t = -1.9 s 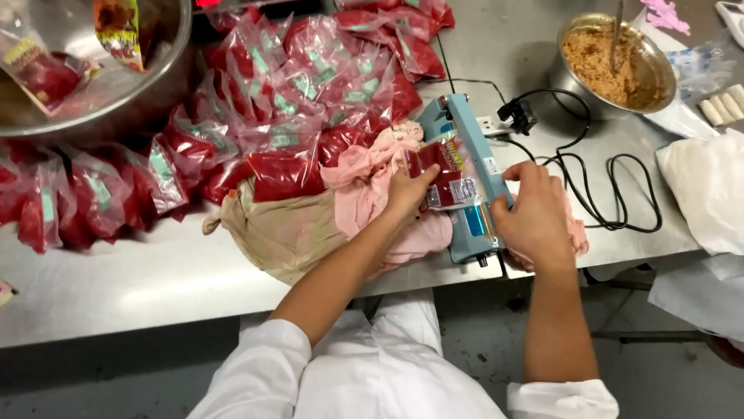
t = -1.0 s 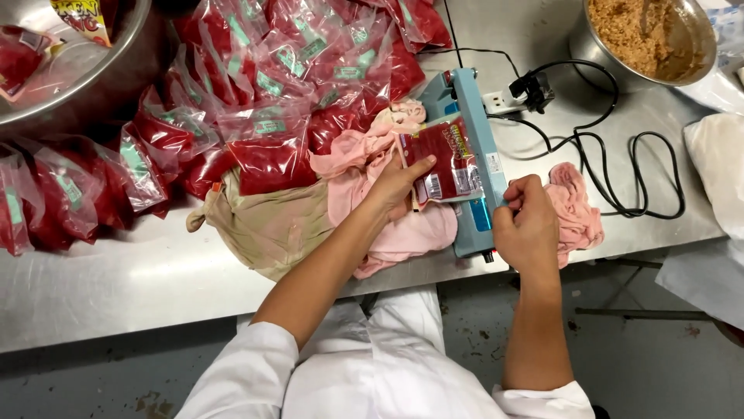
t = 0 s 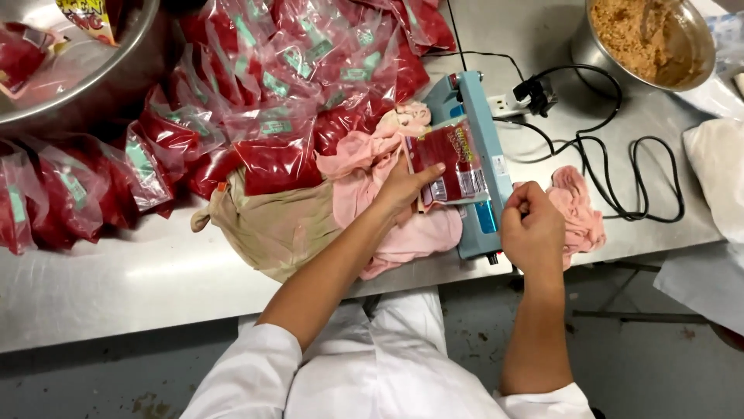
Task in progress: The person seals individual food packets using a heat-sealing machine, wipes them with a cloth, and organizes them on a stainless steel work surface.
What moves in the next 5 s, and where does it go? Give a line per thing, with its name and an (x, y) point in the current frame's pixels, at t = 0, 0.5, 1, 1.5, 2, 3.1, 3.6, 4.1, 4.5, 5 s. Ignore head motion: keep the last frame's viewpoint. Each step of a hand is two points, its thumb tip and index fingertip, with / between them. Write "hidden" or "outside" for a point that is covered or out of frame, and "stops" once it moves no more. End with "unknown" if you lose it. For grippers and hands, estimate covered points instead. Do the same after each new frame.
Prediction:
red printed food packet: (448, 165) (447, 164) (451, 162) (345, 223) (281, 247) (281, 247) (281, 247) (281, 247) (287, 244) (290, 237)
large light pink cloth: (386, 204) (386, 204) (386, 204) (386, 204) (389, 189) (393, 220) (374, 300) (400, 278) (417, 261) (427, 266)
blue heat sealer arm with black knob: (489, 145) (490, 145) (492, 146) (510, 154) stops
left hand: (445, 163)/(432, 151) (446, 159)/(434, 150) (450, 157)/(436, 147) (340, 205)/(339, 198) (370, 228)/(376, 190) (309, 311)/(320, 292) (313, 298)/(313, 299) (315, 297)/(313, 297) (317, 298)/(313, 296) (328, 273)/(318, 269)
right hand: (513, 215)/(508, 212) (516, 213)/(509, 213) (512, 206)/(505, 206) (442, 224)/(431, 205) (391, 199)/(401, 192) (339, 182)/(364, 117) (339, 308)/(311, 290) (350, 257)/(346, 250) (367, 230)/(353, 207) (349, 261)/(352, 228)

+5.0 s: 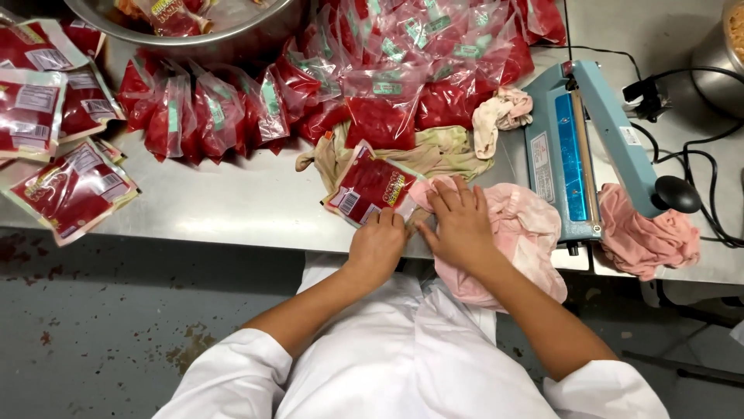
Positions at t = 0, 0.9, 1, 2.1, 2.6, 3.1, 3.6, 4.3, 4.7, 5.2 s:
large light pink cloth: (498, 241) (489, 248) (489, 250) (480, 246) (481, 247) (477, 245) (482, 247) (487, 247) (497, 246) (497, 246)
left hand: (399, 230)/(392, 225) (391, 229)/(383, 227) (401, 243)/(387, 229) (389, 218)/(386, 227) (394, 247)/(384, 231) (383, 249)/(381, 250) (382, 250)/(380, 252) (384, 247)/(383, 247) (399, 200)/(408, 168) (400, 204)/(410, 170)
right hand: (420, 224)/(428, 195) (422, 229)/(411, 222) (433, 221)/(423, 213) (415, 226)/(395, 215) (413, 233)/(400, 228) (416, 241)/(395, 239) (420, 232)/(401, 214) (429, 216)/(422, 190) (452, 213)/(444, 187) (452, 218)/(443, 186)

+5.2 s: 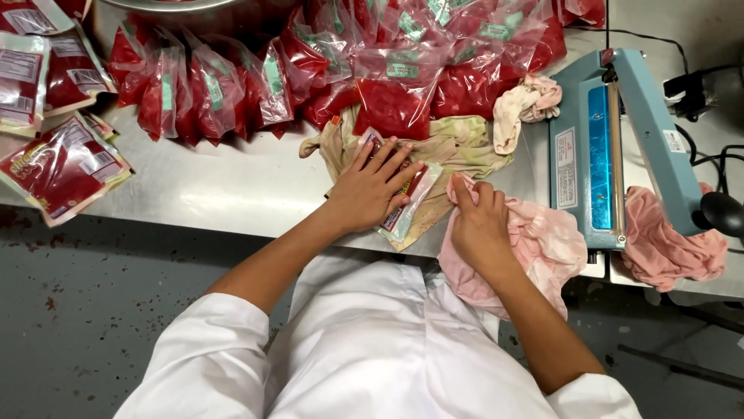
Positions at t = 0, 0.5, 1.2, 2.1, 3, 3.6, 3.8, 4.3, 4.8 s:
red printed food packet: (393, 184) (391, 184) (393, 188) outside stops
red printed food packet: hidden hidden hidden outside outside (405, 187) (404, 187) (401, 158) (394, 166)
large light pink cloth: (511, 250) (511, 247) (501, 263) (488, 160) (500, 174) stops
left hand: (411, 199)/(423, 163) (410, 199)/(422, 165) (359, 165)/(359, 167) outside outside (395, 168)/(408, 169) (402, 174)/(427, 160) (350, 132)/(361, 133) (348, 145)/(352, 149)
right hand: (465, 215)/(457, 181) (467, 239)/(461, 196) (498, 252)/(492, 231) (456, 178)/(470, 139) (446, 175)/(479, 118) (410, 198)/(409, 165) (415, 178)/(412, 173) (457, 159)/(453, 159) (440, 165)/(435, 166)

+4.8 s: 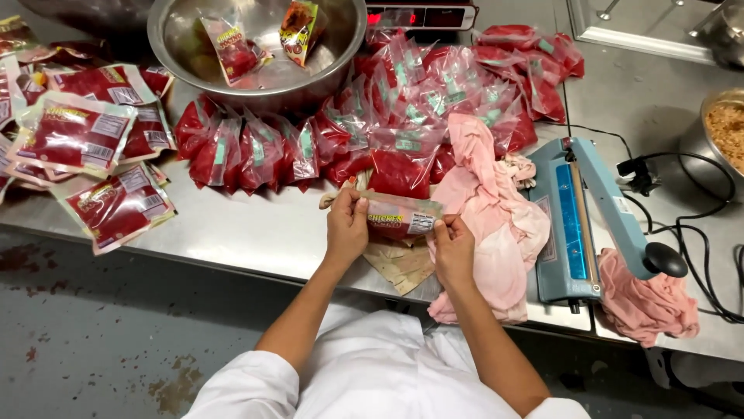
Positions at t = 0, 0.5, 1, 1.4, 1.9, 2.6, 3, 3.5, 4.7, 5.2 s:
red printed food packet: (398, 219) (396, 214) (391, 213) (371, 221) (383, 220) (402, 217) (392, 212) (389, 212) (546, 224) (543, 211)
large light pink cloth: (488, 221) (477, 236) (440, 232) (420, 255) (433, 265) (476, 270) (492, 253) (486, 262) stops
left hand: (361, 199)/(364, 202) (366, 195)/(364, 188) (368, 189)/(365, 185) (364, 202)/(363, 209) (374, 206)/(371, 211) (389, 207)/(386, 209) (368, 193)/(365, 195) (370, 195)/(367, 196) (550, 221)/(533, 214) (537, 206)/(520, 202)
right hand: (436, 220)/(433, 220) (470, 190)/(471, 153) (417, 202)/(421, 168) (367, 235)/(342, 178) (393, 226)/(391, 213) (455, 224)/(456, 209) (487, 204)/(528, 144) (406, 209)/(408, 183) (594, 231)/(606, 242) (573, 187)/(570, 191)

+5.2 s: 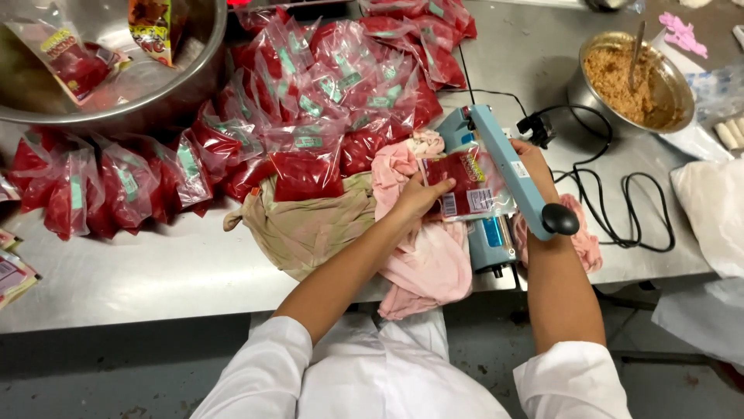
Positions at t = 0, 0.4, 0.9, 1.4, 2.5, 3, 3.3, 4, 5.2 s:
red printed food packet: (463, 184) (467, 181) (468, 178) (469, 178) (460, 176) (459, 178) (461, 173) (458, 175) (335, 223)
blue heat sealer arm with black knob: (511, 169) (511, 169) (511, 169) (511, 169) (501, 162) (500, 160) (508, 153) (500, 162) (516, 170)
left hand: (457, 179)/(441, 176) (472, 177)/(442, 177) (479, 168)/(426, 171) (478, 169)/(429, 172) (462, 179)/(443, 168) (455, 178)/(441, 167) (455, 179)/(442, 165) (452, 175)/(441, 163) (326, 223)/(313, 187)
right hand: (484, 156)/(482, 160) (499, 172)/(494, 169) (513, 192)/(515, 193) (521, 167)/(521, 171) (526, 221)/(525, 205) (523, 221)/(521, 216) (548, 198)/(536, 197) (531, 221)/(522, 226) (417, 237)/(411, 214)

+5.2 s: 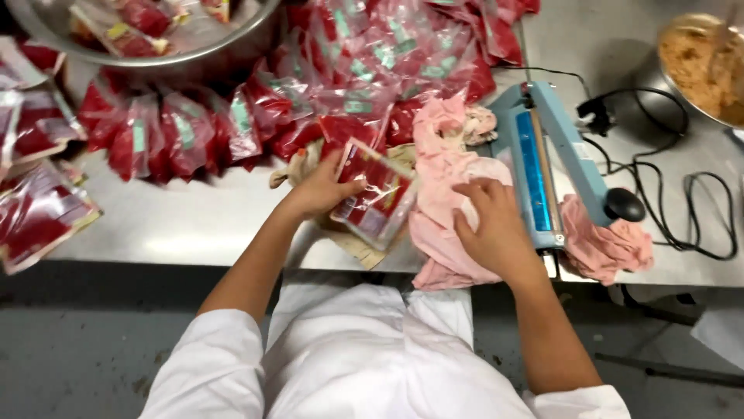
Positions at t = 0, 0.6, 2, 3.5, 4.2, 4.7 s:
red printed food packet: (374, 193) (353, 199) (353, 199) (355, 203) (357, 194) (353, 194)
large light pink cloth: (456, 204) (463, 208) (472, 225) (443, 231) (461, 249) (439, 241)
left hand: (367, 191)/(356, 155) (435, 194)/(438, 146) (364, 273)/(377, 249) (368, 263)/(369, 252) (375, 239)/(368, 240) (372, 229)/(368, 234)
right hand: (458, 214)/(454, 190) (472, 185)/(473, 164) (443, 212)/(467, 169) (409, 203)/(411, 182) (434, 233)/(428, 209) (393, 258)/(377, 234)

